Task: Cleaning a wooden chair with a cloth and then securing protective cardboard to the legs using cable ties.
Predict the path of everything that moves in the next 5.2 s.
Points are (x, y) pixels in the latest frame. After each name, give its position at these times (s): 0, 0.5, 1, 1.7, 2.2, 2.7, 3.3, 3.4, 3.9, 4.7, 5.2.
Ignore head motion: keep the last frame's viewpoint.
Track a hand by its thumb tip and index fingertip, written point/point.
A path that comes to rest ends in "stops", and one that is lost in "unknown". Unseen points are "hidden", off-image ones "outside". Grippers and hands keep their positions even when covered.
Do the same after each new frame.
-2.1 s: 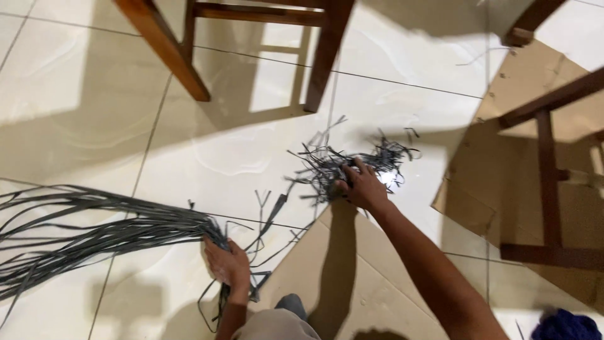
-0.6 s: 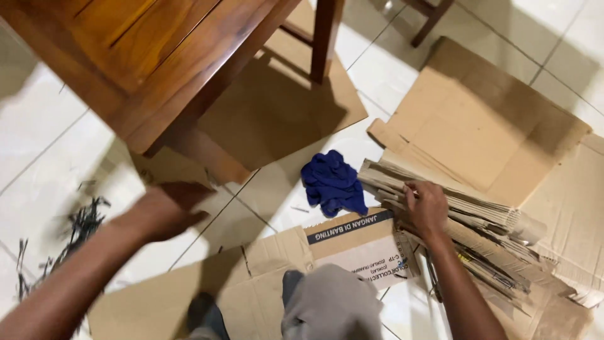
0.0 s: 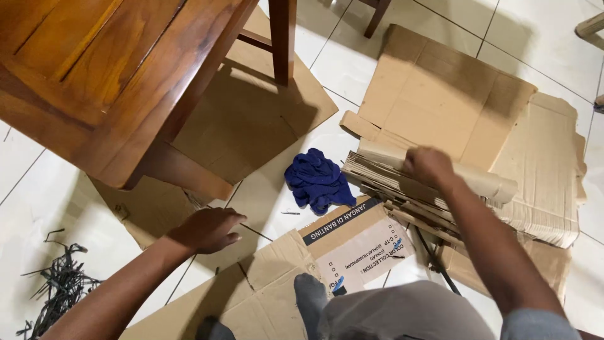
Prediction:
corrugated cardboard sleeve: (439, 175) (445, 169) (384, 142) (198, 177) (198, 169) (199, 173) stops
black tie: hidden hidden hidden hidden hidden hidden hidden hidden (88, 239) (182, 241) (212, 235)
left hand: (237, 237)/(243, 223) (214, 223)/(214, 207) (212, 196)/(194, 164) (209, 197)/(181, 157) (211, 179)/(189, 159) (214, 198)/(179, 172) (132, 260)/(121, 240) (116, 254)/(106, 236) (101, 234)/(104, 232) (173, 246)/(174, 239) (177, 256)/(179, 257)
right hand: (406, 167)/(410, 166) (427, 163)/(429, 153) (381, 145)/(379, 138) (211, 190)/(222, 168) (214, 187)/(223, 169) (218, 203)/(226, 174) (251, 254)/(253, 243) (244, 259)/(246, 247) (229, 246)/(228, 241) (183, 242)/(183, 238) (251, 219)/(257, 224)

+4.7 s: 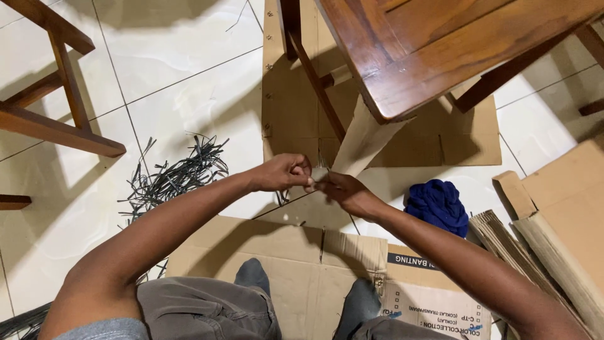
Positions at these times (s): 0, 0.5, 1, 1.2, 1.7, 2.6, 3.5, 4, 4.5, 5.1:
black tie: (314, 183) (335, 193) (354, 179) (372, 158) (378, 109) (371, 147) (375, 149) (370, 145) (376, 145) (376, 141)
left hand: (309, 182)/(309, 178) (300, 192)/(299, 193) (343, 181)/(345, 182) (341, 154)/(340, 155) (348, 108)/(358, 101) (361, 144)/(359, 145) (374, 153)/(371, 150) (368, 162)/(369, 154) (371, 150)/(370, 146) (368, 153)/(368, 150)
right hand: (316, 184)/(313, 181) (376, 201)/(376, 208) (365, 194)/(364, 201) (408, 167)/(411, 181) (398, 104)/(397, 101) (395, 161)/(386, 157) (375, 172)/(383, 180) (367, 147)/(369, 146) (382, 163)/(379, 158) (389, 164)/(394, 176)

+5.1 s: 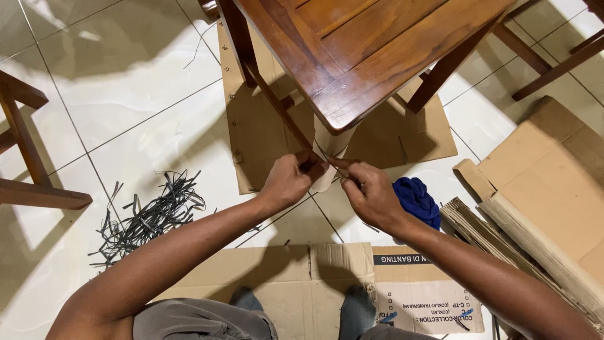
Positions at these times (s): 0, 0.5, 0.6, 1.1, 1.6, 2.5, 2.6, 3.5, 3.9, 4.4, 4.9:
left hand: (323, 171)/(324, 168) (326, 166)/(326, 165) (321, 160)/(324, 161) (326, 159)/(325, 160) (327, 159)/(326, 158) (323, 169)/(325, 162) (320, 168)/(322, 162) (316, 176)/(322, 173) (313, 172)/(319, 166) (316, 169)/(319, 158) (325, 155)/(325, 154)
right hand: (342, 179)/(348, 190) (335, 168)/(334, 164) (335, 167)/(334, 165) (334, 167)/(335, 168) (335, 167)/(332, 163) (337, 170)/(333, 168) (337, 170)/(338, 169) (349, 158)/(361, 159) (347, 166)/(346, 168) (332, 160)/(331, 157) (336, 161)/(332, 157)

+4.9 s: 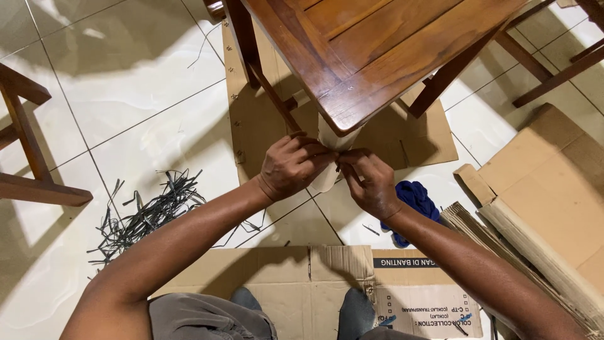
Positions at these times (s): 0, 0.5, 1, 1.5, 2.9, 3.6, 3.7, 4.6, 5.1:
left hand: (331, 157)/(332, 156) (331, 154)/(325, 154) (326, 154)/(326, 157) (329, 154)/(322, 156) (327, 160)/(326, 161) (320, 155)/(322, 157) (320, 155)/(321, 157) (319, 151)/(315, 144) (325, 165)/(316, 131)
right hand: (342, 163)/(339, 158) (344, 162)/(346, 161) (341, 160)/(339, 159) (341, 165)/(344, 165) (337, 164)/(337, 160) (346, 169)/(346, 167) (349, 169)/(347, 169) (371, 153)/(369, 151) (360, 169)/(367, 176)

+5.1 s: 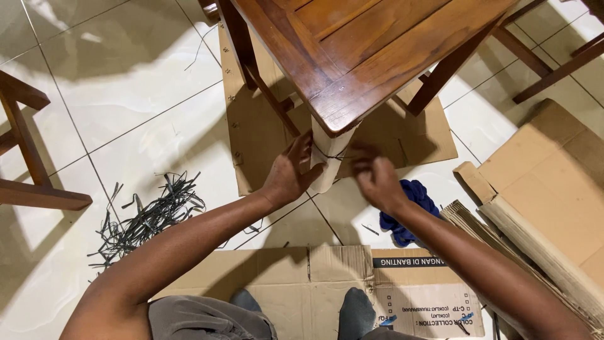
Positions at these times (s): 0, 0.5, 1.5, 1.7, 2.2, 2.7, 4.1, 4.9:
black tie: hidden hidden (227, 232) (227, 232) (233, 235) (232, 213) (328, 193) (323, 195)
left hand: (323, 166)/(314, 131) (323, 162)/(315, 128) (253, 191)/(253, 181) (238, 209)/(243, 199) (236, 238)/(242, 224) (233, 205)/(237, 203) (313, 193)/(314, 191) (324, 198)/(325, 192)
right hand: (358, 169)/(366, 176) (330, 166)/(339, 154) (335, 211)/(337, 198) (333, 216)/(333, 204) (321, 223)/(320, 213) (314, 223)/(312, 214) (349, 201)/(349, 187) (331, 205)/(329, 196)

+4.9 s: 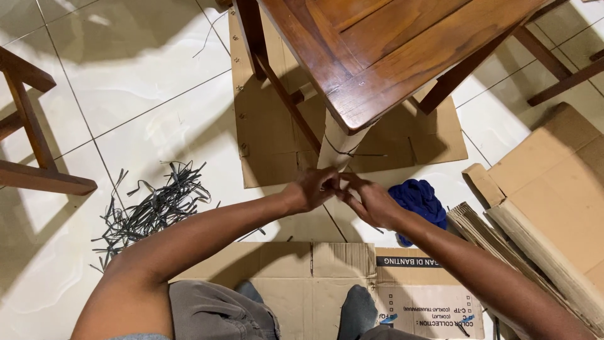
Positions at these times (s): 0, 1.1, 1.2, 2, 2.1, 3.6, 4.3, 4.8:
black tie: (334, 186) (338, 154) (339, 158) (334, 178) (336, 177) (330, 176) stops
left hand: (334, 190)/(335, 184) (323, 146)/(318, 141) (317, 149)/(311, 145) (331, 178)/(332, 174) (332, 177)/(334, 174) (326, 183)/(328, 177) (328, 178)/(326, 180) (319, 174)/(325, 172)
right hand: (341, 197)/(339, 188) (360, 140)/(364, 145) (362, 144)/(364, 148) (337, 185)/(334, 186) (335, 183)/(333, 186) (333, 179)/(332, 180) (338, 182)/(334, 180) (338, 178)/(335, 178)

